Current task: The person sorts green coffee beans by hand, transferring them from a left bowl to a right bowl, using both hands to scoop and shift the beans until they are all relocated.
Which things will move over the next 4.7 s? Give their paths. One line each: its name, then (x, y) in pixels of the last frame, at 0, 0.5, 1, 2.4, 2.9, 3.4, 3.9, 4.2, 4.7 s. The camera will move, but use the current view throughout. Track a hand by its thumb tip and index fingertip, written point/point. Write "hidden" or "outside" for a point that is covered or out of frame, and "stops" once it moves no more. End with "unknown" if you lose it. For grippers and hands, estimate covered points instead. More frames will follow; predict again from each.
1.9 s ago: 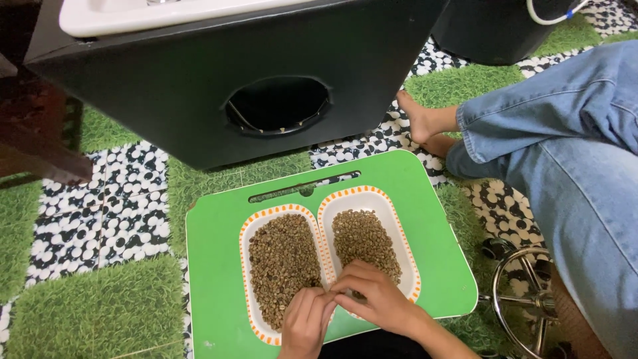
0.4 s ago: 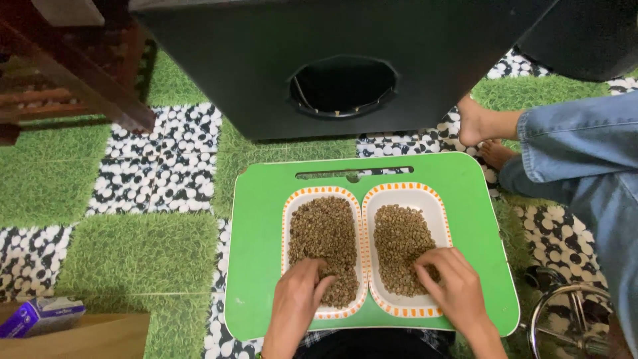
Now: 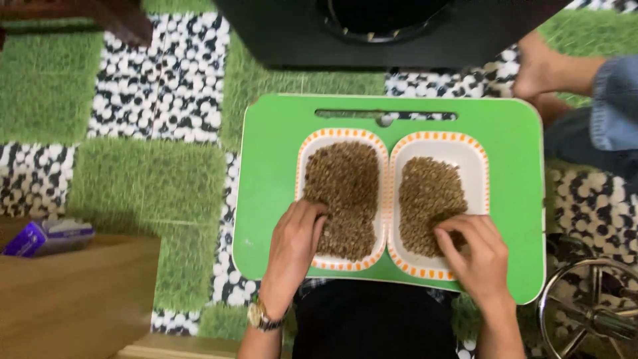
left hand: (324, 219)/(326, 213) (326, 202)/(334, 186) (332, 199)/(335, 191) (385, 257)/(395, 242) (389, 255)/(401, 244) (329, 193)/(334, 177) (330, 197)/(339, 178) (327, 202)/(339, 182) (391, 251)/(393, 243)
right hand: (439, 231)/(443, 227) (432, 231)/(434, 227) (432, 233)/(435, 228) (389, 254)/(391, 243) (395, 256)/(397, 246) (435, 233)/(440, 223) (430, 232)/(433, 225) (427, 232)/(430, 225) (388, 249)/(388, 239)

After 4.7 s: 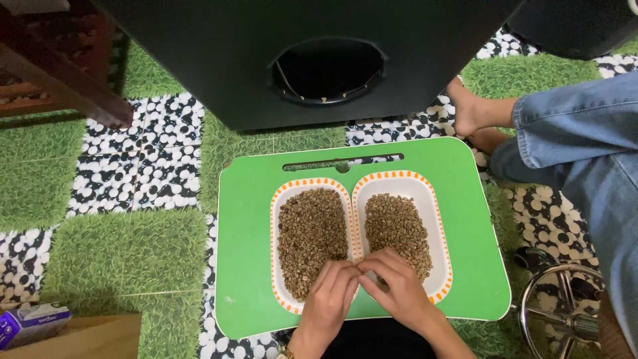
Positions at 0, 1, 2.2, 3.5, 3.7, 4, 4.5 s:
left hand: (361, 280)/(361, 272) (369, 278)/(365, 272) (295, 209)/(296, 196) (303, 244)/(318, 228) (352, 265)/(354, 256) (361, 269)/(362, 261) (361, 273)/(360, 267)
right hand: (361, 281)/(359, 271) (381, 278)/(387, 263) (391, 256)/(393, 247) (384, 260)/(385, 252) (369, 268)/(370, 256) (366, 269)/(367, 261) (366, 272)/(367, 265)

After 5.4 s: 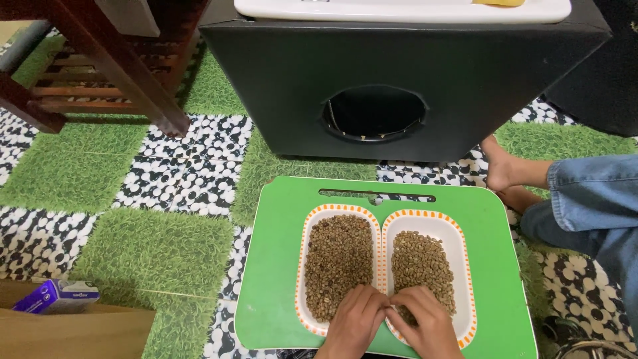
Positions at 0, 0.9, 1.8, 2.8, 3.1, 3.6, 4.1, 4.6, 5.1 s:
left hand: (389, 310)/(386, 304) (356, 322)/(345, 311) (338, 267)/(338, 256) (341, 266)/(341, 261) (369, 302)/(380, 289) (403, 317)/(413, 305) (417, 318)/(413, 312) (339, 265)/(355, 251) (345, 261)/(354, 249)
right hand: (387, 314)/(391, 303) (416, 306)/(414, 295) (412, 310)/(414, 301) (410, 311)/(412, 301) (409, 315)/(412, 303) (414, 317)/(417, 309) (433, 307)/(436, 300) (423, 309)/(426, 302) (422, 311)/(424, 304)

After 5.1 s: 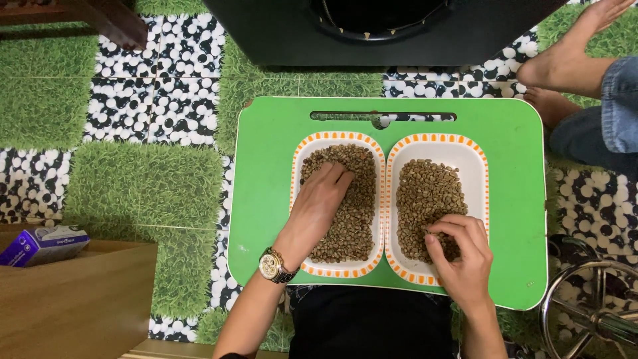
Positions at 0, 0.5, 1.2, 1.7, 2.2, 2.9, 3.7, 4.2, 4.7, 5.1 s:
green coffee bean: hidden hidden hidden hidden hidden hidden hidden hidden (343, 218) (390, 242)
left hand: (340, 191)/(351, 176) (340, 190)/(351, 179) (384, 243)/(396, 236) (418, 256)/(417, 249) (420, 250)/(426, 240) (388, 241)/(399, 238) (325, 229)/(328, 222) (334, 222)/(334, 216) (340, 221)/(336, 217) (388, 243)/(385, 239)
right hand: (428, 238)/(432, 230) (428, 238)/(431, 231) (409, 250)/(414, 236) (417, 252)/(421, 243) (425, 246)/(431, 237) (446, 235)/(444, 225) (438, 233)/(442, 224) (436, 235)/(439, 226) (435, 235)/(439, 228) (412, 253)/(422, 237)

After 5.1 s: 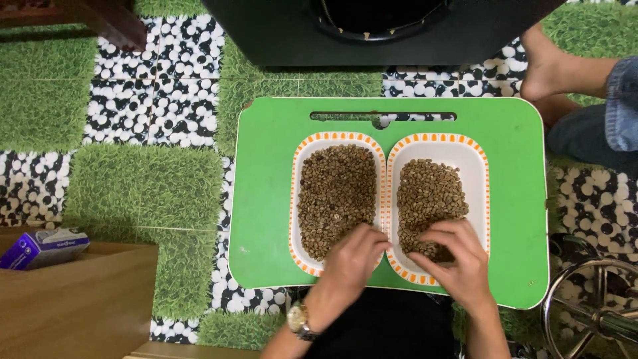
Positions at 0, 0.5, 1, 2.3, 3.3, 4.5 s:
green coffee bean: (390, 242) (430, 239) (427, 237) hidden hidden hidden
left hand: (388, 244)/(384, 240) (427, 246)/(422, 242) (428, 244)/(419, 244) (321, 190)/(327, 180) (323, 182)/(330, 170) (409, 250)/(429, 234)
right hand: (411, 254)/(422, 238) (424, 246)/(431, 237) (423, 247)/(433, 235) (434, 234)/(440, 231) (428, 236)/(430, 231) (424, 236)/(426, 228)

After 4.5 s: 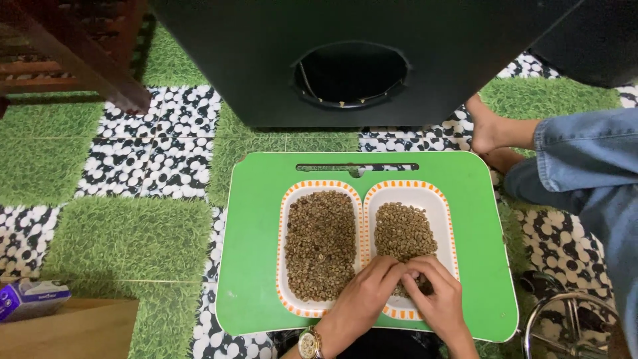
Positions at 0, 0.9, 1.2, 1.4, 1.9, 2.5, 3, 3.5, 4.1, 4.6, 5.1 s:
green coffee bean: hidden hidden hidden hidden (328, 228) (331, 241) (404, 272) (407, 272) (408, 268) hidden hidden
left hand: (390, 287)/(406, 270) (328, 283)/(318, 274) (322, 272)/(325, 265) (324, 257)/(325, 254) (324, 233)/(326, 228) (330, 241)/(328, 240) (402, 275)/(400, 270) (398, 284)/(403, 275) (393, 280)/(401, 273) (358, 275)/(350, 261) (326, 279)/(324, 273)
right hand: (404, 277)/(405, 269) (405, 279)/(404, 275) (408, 278)/(407, 273) (409, 279)/(408, 272) (411, 280)/(410, 274) (407, 280)/(404, 272) (404, 280)/(404, 273) (408, 278)/(407, 273) (413, 277)/(411, 270) (417, 271)/(416, 262) (411, 271)/(411, 263)

